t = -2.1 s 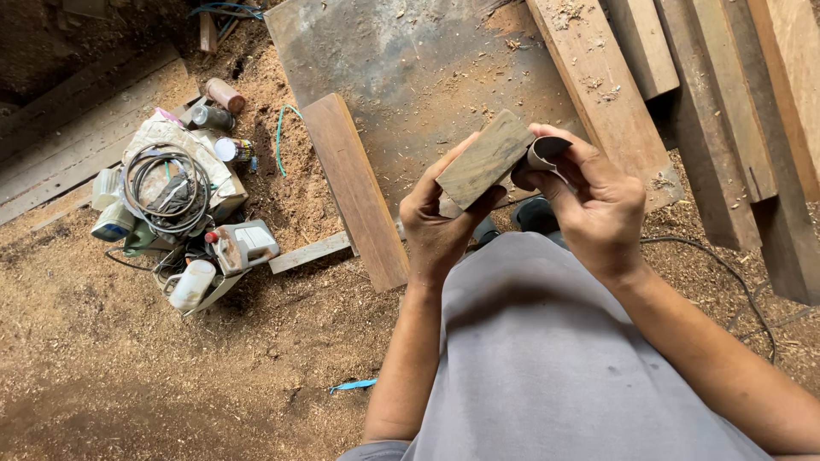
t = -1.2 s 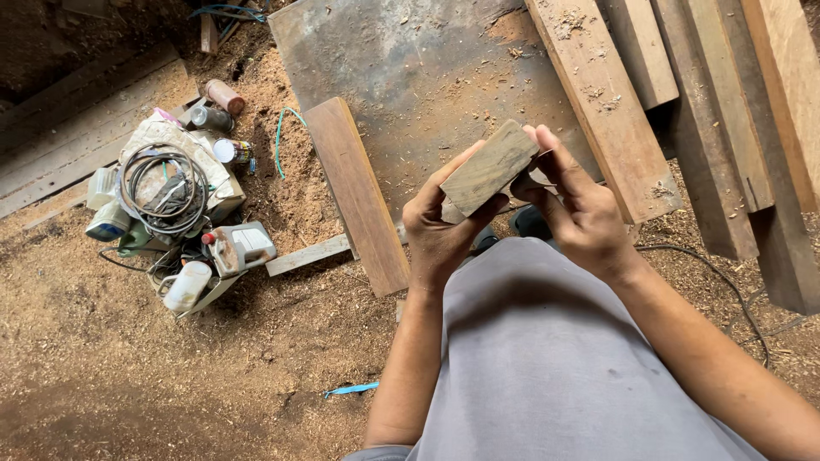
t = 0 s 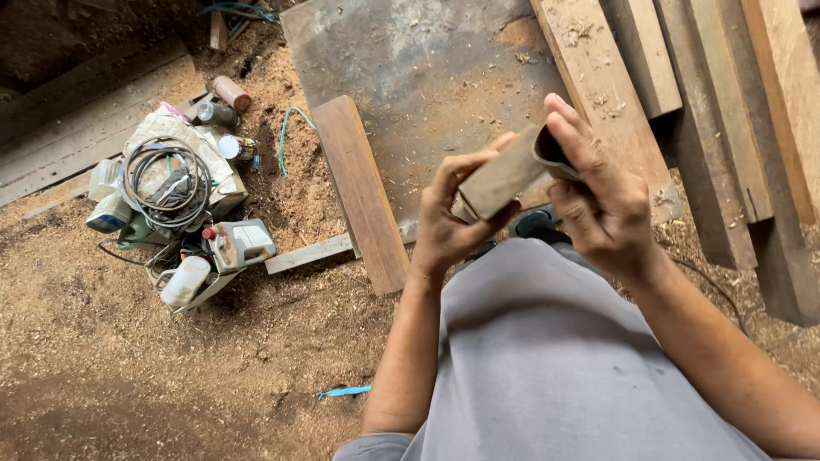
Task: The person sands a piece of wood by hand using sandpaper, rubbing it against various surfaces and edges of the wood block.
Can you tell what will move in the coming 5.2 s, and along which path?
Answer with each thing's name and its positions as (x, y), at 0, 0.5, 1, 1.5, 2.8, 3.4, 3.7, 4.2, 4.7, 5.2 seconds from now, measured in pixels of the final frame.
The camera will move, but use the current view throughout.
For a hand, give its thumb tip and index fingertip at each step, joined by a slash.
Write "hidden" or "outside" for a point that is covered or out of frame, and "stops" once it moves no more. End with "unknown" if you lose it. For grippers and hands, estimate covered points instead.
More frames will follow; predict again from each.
long wooden beam: (500, 179) (538, 173) (510, 200) (487, 223) hidden hidden (500, 224) (497, 220) (495, 216) (491, 217)
curled dark sandpaper: (555, 154) (478, 235) (551, 141) (523, 215) (492, 253) (489, 241) (549, 212) (497, 245) (542, 216) (543, 220)
left hand: (522, 210)/(494, 157) (519, 226)/(514, 189) (528, 226)/(510, 159) (530, 239)/(518, 184) (524, 253)/(520, 204) (524, 248)/(516, 209) (532, 247)/(522, 188) (529, 250)/(516, 189) (537, 230)/(506, 185) (529, 233)/(500, 191)
right hand: (548, 180)/(553, 121) (509, 228)/(483, 206) (536, 181)/(523, 167) (521, 265)/(494, 175) (501, 285)/(466, 203) (499, 282)/(467, 194) (549, 259)/(518, 163) (514, 278)/(474, 194) (542, 263)/(504, 174) (548, 265)/(488, 180)

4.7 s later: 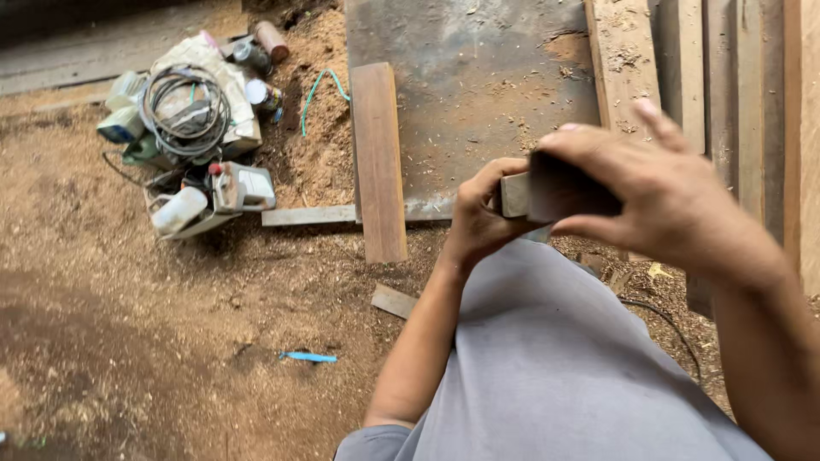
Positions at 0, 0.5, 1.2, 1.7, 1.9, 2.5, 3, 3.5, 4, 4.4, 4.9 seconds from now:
long wooden beam: (515, 195) (510, 196) (516, 183) (486, 175) (506, 183) (495, 173) hidden hidden hidden (495, 179) (502, 180)
curled dark sandpaper: (566, 192) (566, 197) (565, 157) (511, 178) (534, 168) (519, 168) (515, 165) (518, 182) (505, 182) (525, 184) (511, 193)
left hand: (551, 216)/(534, 167) (542, 220)/(525, 174) (537, 214)/(530, 157) (521, 194)/(516, 141) (534, 212)/(533, 160) (527, 194)/(526, 147) (526, 197)/(522, 143) (536, 192)/(524, 144) (539, 185)/(518, 122) (536, 200)/(526, 146) (534, 204)/(526, 153)
right hand: (553, 239)/(542, 144) (558, 243)/(525, 146) (544, 207)/(543, 104) (520, 221)/(498, 123) (532, 213)/(511, 108) (516, 217)/(500, 116) (514, 214)/(492, 117) (512, 226)/(500, 132) (498, 226)/(497, 133) (519, 222)/(510, 125) (516, 233)/(490, 134)

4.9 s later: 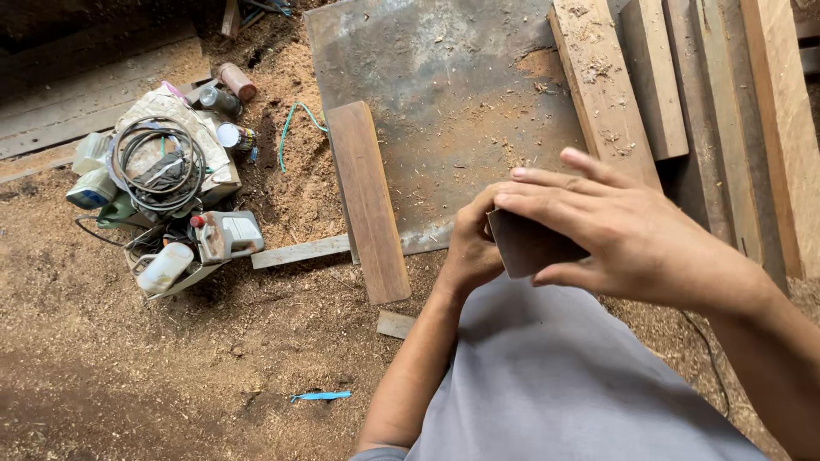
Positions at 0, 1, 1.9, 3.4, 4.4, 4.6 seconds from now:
long wooden beam: (508, 219) (530, 225) (457, 235) (503, 208) (550, 199) (541, 209)
curled dark sandpaper: (529, 243) (541, 189) (494, 231) (511, 199) (532, 165) (507, 174)
left hand: (544, 238)/(529, 188) (579, 259)/(516, 141) (478, 244)/(444, 192) (453, 196)/(466, 188) (504, 184)/(514, 174) (496, 189)/(508, 180)
right hand: (538, 281)/(500, 186) (555, 222)/(531, 189) (492, 221)/(488, 224) (512, 194)/(516, 198) (527, 161)/(526, 170) (515, 174)/(512, 180)

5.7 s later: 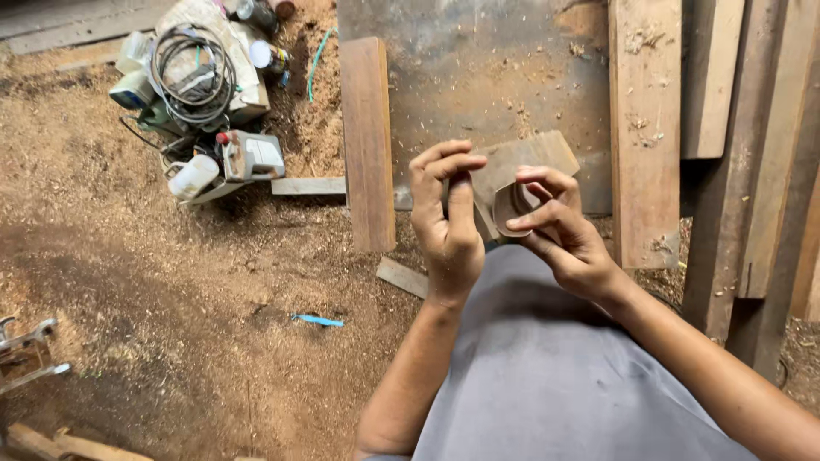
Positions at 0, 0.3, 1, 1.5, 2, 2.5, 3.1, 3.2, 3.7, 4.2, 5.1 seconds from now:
long wooden beam: (519, 161) (524, 145) (467, 149) (527, 209) (548, 188) (545, 189) (560, 190) (560, 194) (569, 195) (557, 197) (550, 197)
curled dark sandpaper: (512, 209) (521, 197) (466, 191) (455, 189) (449, 188) (449, 186) (469, 190) (473, 194) (479, 193) (454, 191) (441, 193)
left hand: (460, 179)/(481, 163) (495, 232)/(517, 187) (413, 164)/(432, 173) (374, 179)/(407, 189) (418, 171)/(439, 183) (448, 193)/(439, 180) (459, 212)/(465, 165) (454, 211)/(466, 168) (459, 202)/(474, 168) (442, 208)/(434, 162) (429, 196)/(423, 160)
right hand: (524, 230)/(518, 224) (529, 223)/(526, 212) (443, 191)/(438, 144) (459, 219)/(442, 189) (454, 204)/(450, 174) (446, 211)/(442, 184) (476, 211)/(475, 170) (478, 214)/(478, 174) (483, 215)/(487, 172) (463, 212)/(460, 170) (449, 211)/(443, 169)

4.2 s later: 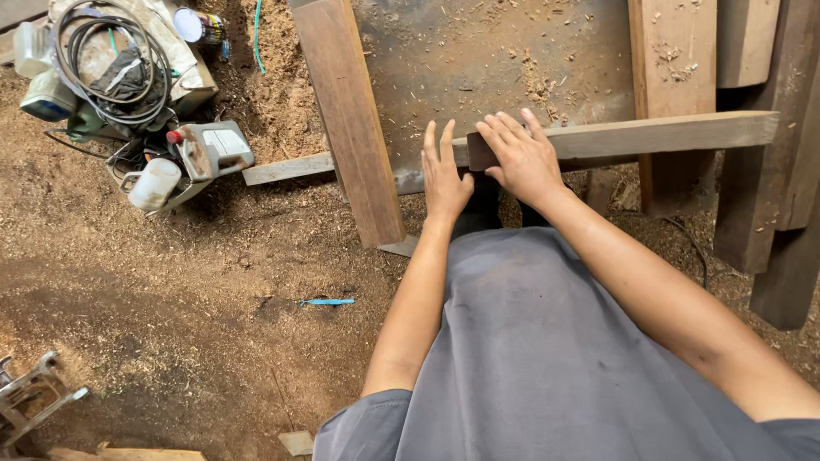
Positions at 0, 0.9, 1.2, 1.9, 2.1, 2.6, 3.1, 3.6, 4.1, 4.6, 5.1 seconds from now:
long wooden beam: (609, 138) (600, 140) (601, 138) (599, 126) (596, 134) (595, 133) (600, 137) (640, 133) (542, 151) (508, 148) (582, 159)
curled dark sandpaper: (479, 151) (464, 157) (457, 152) (450, 153) (460, 154) (470, 150) (512, 150) (546, 148) (572, 153) (610, 143) (698, 213)
left hand: (466, 172)/(449, 121) (451, 163)/(433, 119) (427, 145)/(434, 123) (421, 142)/(429, 119) (425, 147)/(431, 125) (441, 149)/(439, 124) (462, 163)/(444, 127) (490, 179)/(479, 122) (511, 182)/(514, 127) (570, 152)/(588, 130) (563, 190)/(566, 145)
right hand: (492, 173)/(483, 125) (476, 176)/(463, 128) (469, 174)/(460, 125) (465, 173)/(451, 127) (473, 175)/(461, 126) (480, 172)/(470, 122) (517, 172)/(516, 121) (548, 171)/(552, 118) (573, 174)/(579, 122) (609, 171)/(624, 115) (653, 249)/(704, 154)

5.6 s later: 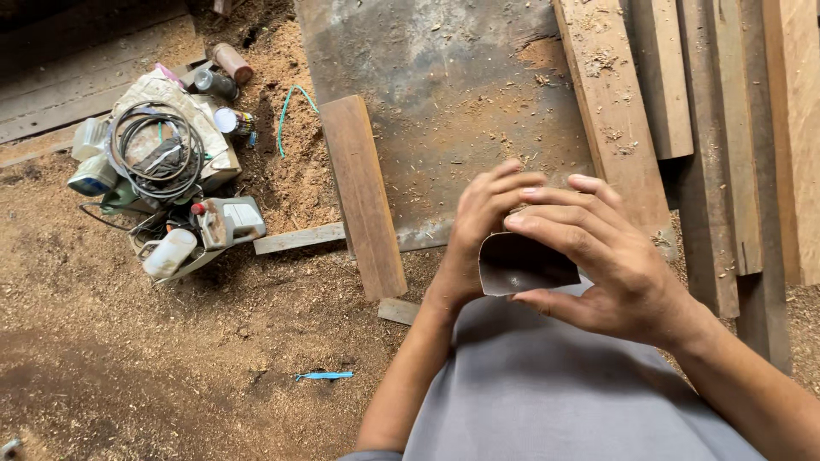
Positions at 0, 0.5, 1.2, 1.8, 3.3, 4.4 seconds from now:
long wooden beam: (520, 200) (463, 208) (473, 232) (543, 203) (525, 190) (555, 184)
curled dark sandpaper: (523, 265) (501, 270) (515, 242) (562, 207) (520, 195) (567, 194)
left hand: (544, 261)/(529, 195) (523, 272)/(508, 220) (520, 250)/(500, 203) (544, 218)/(528, 183) (550, 149)/(526, 164) (541, 157)/(527, 173)
right hand: (521, 302)/(521, 223) (511, 311)/(488, 219) (514, 287)/(497, 193) (557, 250)/(544, 165) (509, 226)/(517, 167) (571, 238)/(555, 147)

